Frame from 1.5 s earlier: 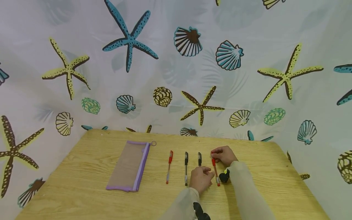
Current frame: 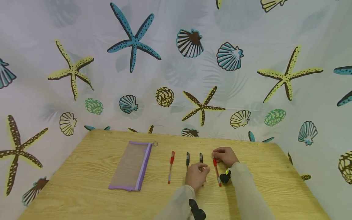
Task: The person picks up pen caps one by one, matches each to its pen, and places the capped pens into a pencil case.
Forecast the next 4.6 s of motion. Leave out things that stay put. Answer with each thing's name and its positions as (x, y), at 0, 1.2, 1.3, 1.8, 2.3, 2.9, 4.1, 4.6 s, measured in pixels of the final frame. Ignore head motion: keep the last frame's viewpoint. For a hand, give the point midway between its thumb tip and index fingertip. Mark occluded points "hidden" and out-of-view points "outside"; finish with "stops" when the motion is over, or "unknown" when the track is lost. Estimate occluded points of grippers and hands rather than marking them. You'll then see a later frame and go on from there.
left hand: (208, 164) (180, 150) (177, 149) (162, 148) (154, 149) (149, 155) (147, 160) (145, 161)
right hand: (212, 150) (216, 148) (216, 148) (215, 146) (208, 144) (195, 146) (175, 154) (172, 160)

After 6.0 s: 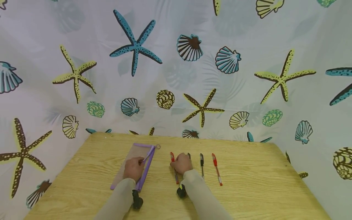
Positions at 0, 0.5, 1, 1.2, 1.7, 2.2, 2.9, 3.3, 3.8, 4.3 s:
red capped pen: (174, 168) (175, 167) (173, 166) (173, 165) (171, 164) (168, 163) (159, 165) (154, 165) (150, 165) hidden
right hand: (174, 163) (173, 161) (172, 159) (172, 159) (170, 158) (167, 157) (158, 158) (154, 159) (151, 158) (149, 157)

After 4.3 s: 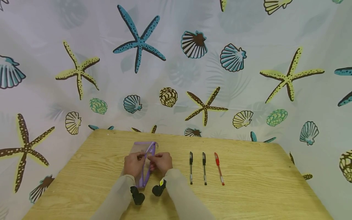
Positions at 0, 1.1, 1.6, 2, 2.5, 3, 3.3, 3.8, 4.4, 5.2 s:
right hand: (151, 155) (155, 156) (159, 154) (163, 151) (169, 150) (178, 150) (184, 150) (191, 153) (192, 159) (192, 162)

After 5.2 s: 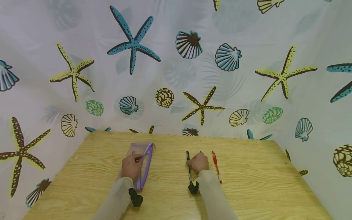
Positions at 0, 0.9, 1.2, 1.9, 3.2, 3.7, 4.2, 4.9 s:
black capped pen: (189, 167) (189, 165) (189, 163) (184, 162) (169, 162) (160, 163) (154, 165) (148, 165)
right hand: (189, 162) (188, 158) (187, 155) (185, 151) (170, 153) (163, 155) (157, 157) (151, 157)

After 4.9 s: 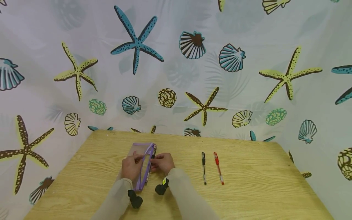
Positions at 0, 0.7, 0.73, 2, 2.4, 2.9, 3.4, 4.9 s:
right hand: (153, 157) (150, 156) (151, 156) (158, 154) (165, 152) (175, 149) (188, 150) (205, 159)

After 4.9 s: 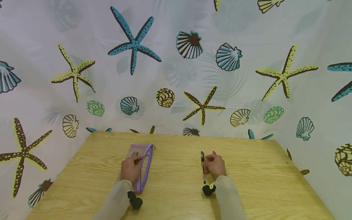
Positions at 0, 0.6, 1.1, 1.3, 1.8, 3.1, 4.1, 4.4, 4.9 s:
black capped pen: (203, 167) (203, 167) (204, 167) (204, 167) (202, 164) (193, 164) (175, 163) (171, 162) (165, 162)
right hand: (204, 158) (202, 160) (201, 161) (202, 160) (200, 157) (194, 155) (177, 154) (173, 153) (168, 153)

